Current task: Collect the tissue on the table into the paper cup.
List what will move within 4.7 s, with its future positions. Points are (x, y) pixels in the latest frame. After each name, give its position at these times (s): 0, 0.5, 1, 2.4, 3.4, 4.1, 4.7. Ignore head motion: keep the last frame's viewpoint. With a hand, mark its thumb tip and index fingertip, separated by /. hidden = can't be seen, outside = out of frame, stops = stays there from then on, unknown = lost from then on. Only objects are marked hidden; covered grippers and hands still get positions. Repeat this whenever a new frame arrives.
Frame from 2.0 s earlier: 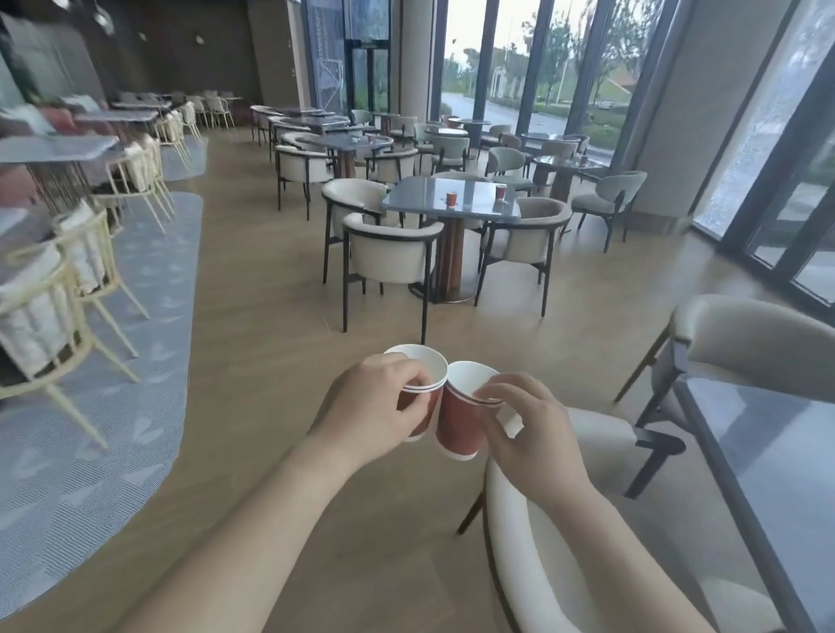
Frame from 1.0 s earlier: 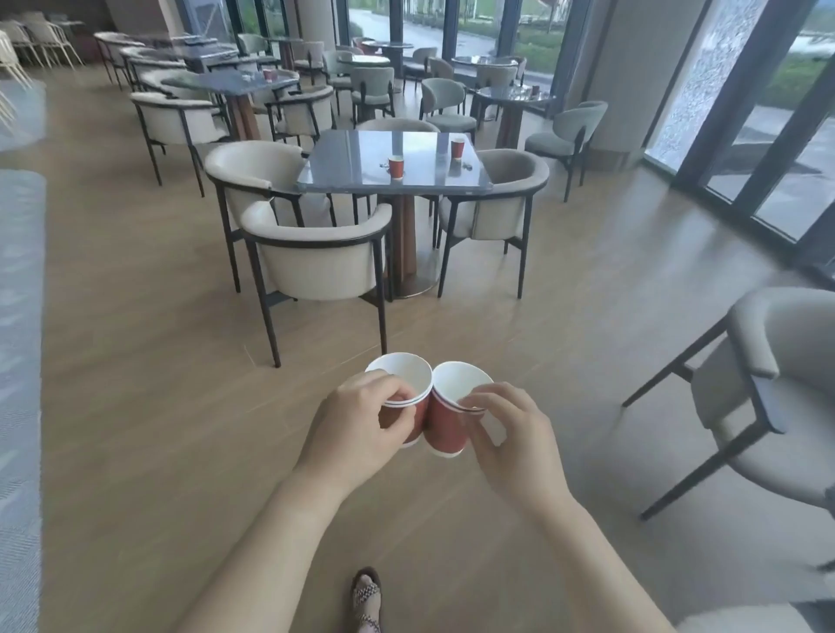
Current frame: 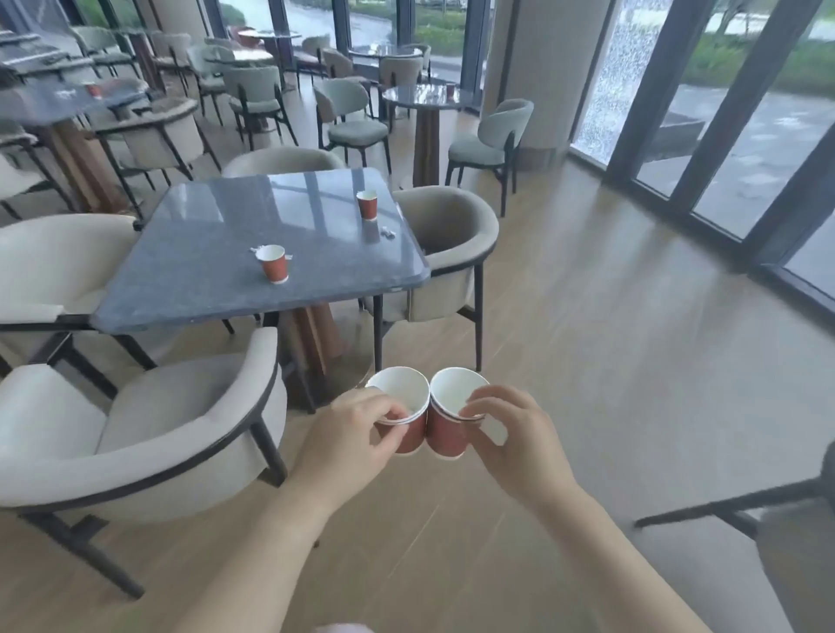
stack of red paper cups: (402, 406) (321, 246) (273, 203) (307, 231) (325, 215) stops
stack of red paper cups: (454, 411) (360, 262) (311, 220) (334, 231) (352, 227) stops
left hand: (400, 426)/(401, 428) (321, 260)/(322, 256) (274, 217)/(274, 213) (309, 241)/(312, 240) (326, 223)/(326, 219) (270, 247)/(260, 236) (274, 263)/(268, 249)
right hand: (468, 429)/(466, 420) (363, 258)/(359, 254) (314, 210)/(315, 209) (336, 223)/(335, 222) (340, 217)/(340, 214) (283, 242)/(271, 235) (283, 257)/(268, 249)

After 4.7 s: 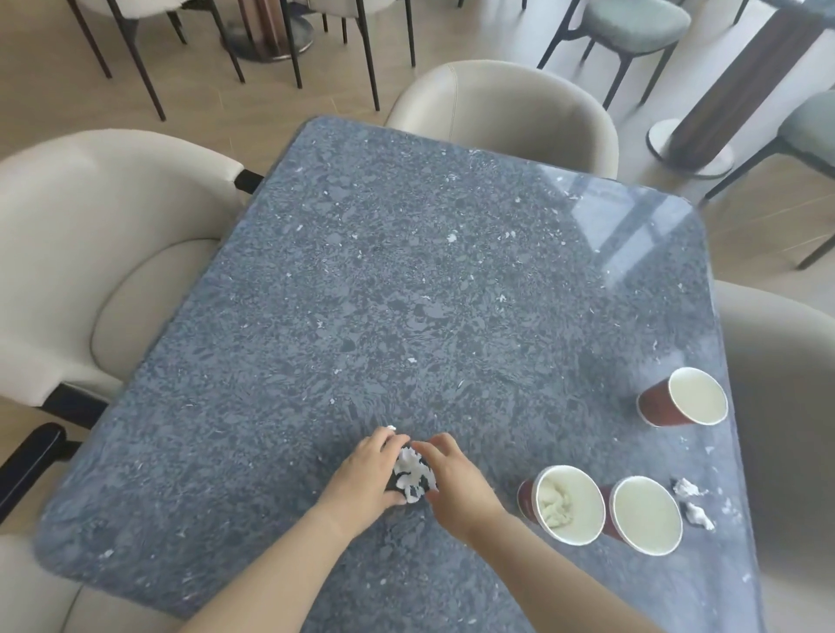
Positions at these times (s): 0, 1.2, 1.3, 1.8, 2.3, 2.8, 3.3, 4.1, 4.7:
clump of torn white tissue: (412, 474) (571, 496) (570, 496) (571, 506) stops
twisted white tissue strip: hidden hidden hidden hidden (410, 540) (411, 541) (409, 565) (715, 537) hidden
left hand: (409, 495)/(409, 433) (564, 508)/(579, 479) (557, 502)/(574, 479) (499, 476)/(509, 455) (400, 444)/(407, 423) (407, 500)/(421, 500) (409, 517)/(414, 532) (673, 522)/(674, 503) (638, 473)/(657, 474)
right hand: (432, 488)/(409, 441) (600, 521)/(583, 487) (601, 519)/(581, 483) (566, 497)/(549, 468) (488, 468)/(467, 443) (491, 472)/(472, 444) (520, 492)/(502, 464) (740, 533)/(723, 496) (711, 526)/(675, 468)

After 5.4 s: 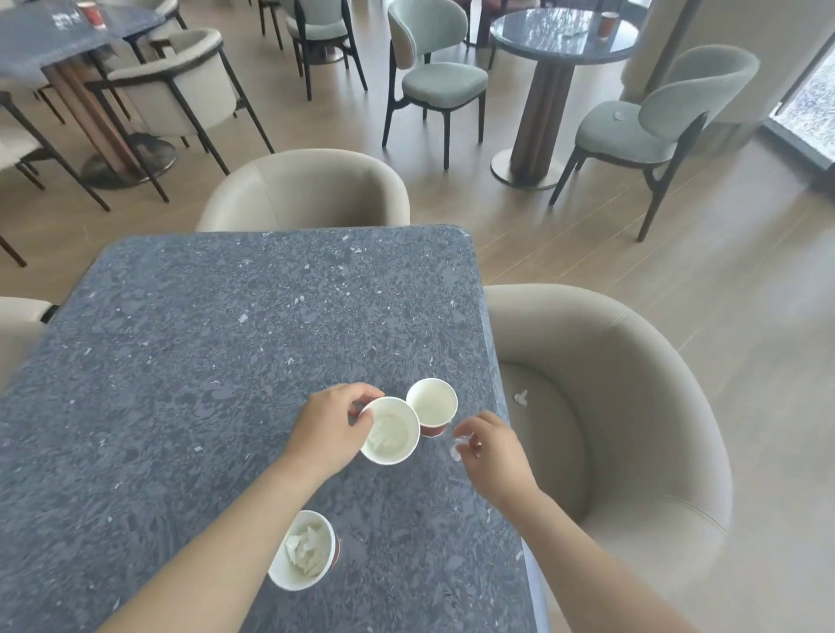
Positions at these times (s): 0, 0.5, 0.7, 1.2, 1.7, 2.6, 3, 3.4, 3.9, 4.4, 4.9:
stack of red paper cups: (304, 548) (304, 548) (304, 548) (304, 548) (304, 548) (368, 454) (400, 414) (413, 366) (395, 366) stops
stack of red paper cups: (388, 431) (399, 448) (398, 447) (394, 448) (397, 451) (439, 400) (448, 407) (463, 366) stops
clump of torn white tissue: (304, 547) (304, 547) (304, 547) (304, 547) (304, 547) (365, 456) (400, 412) (413, 362) (420, 359) (426, 356) (426, 356)
crumpled white tissue bits: (463, 449) (467, 438) (465, 442) (432, 442) hidden hidden hidden hidden hidden hidden hidden
left hand: (368, 413)/(385, 401) (381, 439)/(392, 427) (382, 442)/(389, 420) (373, 450)/(377, 425) (307, 506)/(328, 481) (346, 441)/(359, 434) (376, 408)/(379, 398) (396, 359)/(392, 349) (460, 345)/(455, 327) (574, 370)/(575, 359) (538, 353)/(537, 344)
right hand: (466, 442)/(452, 437) (461, 451)/(458, 415) (468, 455)/(455, 435) (418, 452)/(415, 434) (383, 477)/(382, 456) (451, 418)/(434, 414) (456, 426)/(446, 416) (479, 384)/(465, 376) (512, 385)/(515, 371) (570, 403)/(568, 393) (549, 400)/(548, 393)

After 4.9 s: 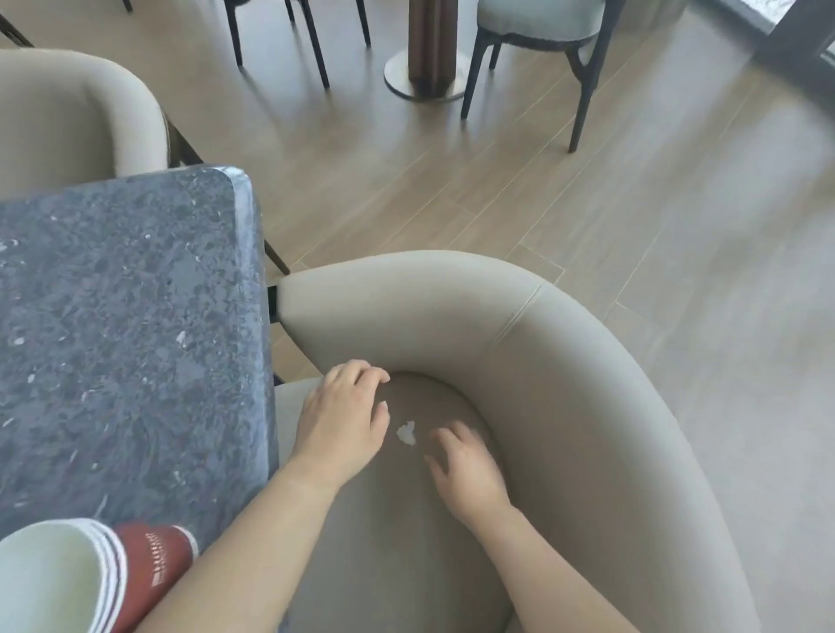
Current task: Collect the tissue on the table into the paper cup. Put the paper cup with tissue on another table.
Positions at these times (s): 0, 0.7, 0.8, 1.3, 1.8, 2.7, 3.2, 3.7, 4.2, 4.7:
stack of red paper cups: (91, 576) (91, 576) (91, 576) (91, 576) (91, 576) outside hidden hidden hidden hidden
small white tissue piece: (407, 432) (423, 454) (423, 444) (429, 442) outside hidden hidden hidden hidden hidden
left hand: (386, 397)/(388, 375) (383, 396)/(388, 377) (383, 399)/(388, 380) (406, 460)/(426, 431) outside outside unknown
right hand: (433, 453)/(433, 438) (437, 466)/(414, 462) (435, 453)/(418, 449) (422, 447)/(401, 449) outside outside unknown

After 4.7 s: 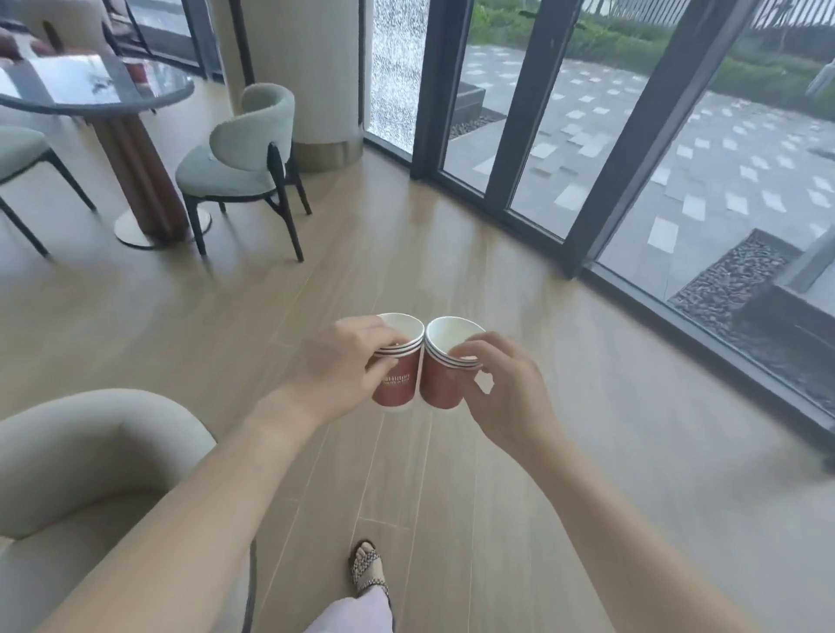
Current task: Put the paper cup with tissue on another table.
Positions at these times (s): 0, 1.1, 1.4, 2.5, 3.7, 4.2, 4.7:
stack of red paper cups: (398, 359) (276, 109) (223, 84) (114, 46) (105, 54) (102, 47) (102, 47)
stack of red paper cups: (449, 362) (300, 117) (246, 92) (143, 59) (132, 78) stops
left hand: (388, 360)/(402, 345) (273, 98)/(275, 91) (218, 73)/(221, 68) (110, 41)/(113, 40) (112, 52)/(110, 51) (167, 53)/(167, 53) (214, 104)/(216, 105)
right hand: (460, 370)/(452, 358) (307, 106)/(301, 95) (249, 81)/(246, 74) (141, 42)/(139, 40) (126, 58)/(128, 58) (180, 63)/(183, 64) (222, 107)/(225, 108)

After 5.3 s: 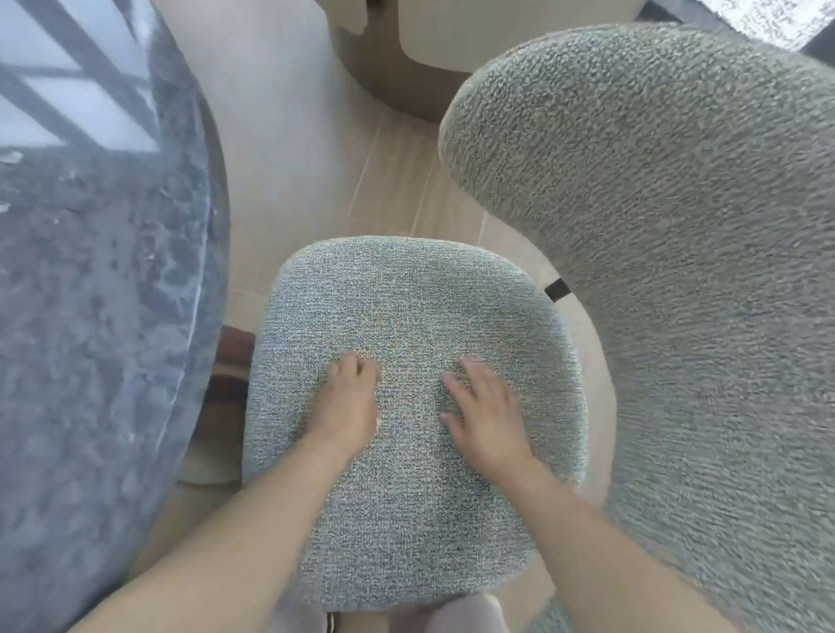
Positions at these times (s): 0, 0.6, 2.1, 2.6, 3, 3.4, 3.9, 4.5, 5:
crumpled white tissue piece: (377, 423) (425, 424) hidden hidden hidden outside outside outside outside
left hand: (367, 395)/(380, 365) (413, 347)/(440, 326) unknown

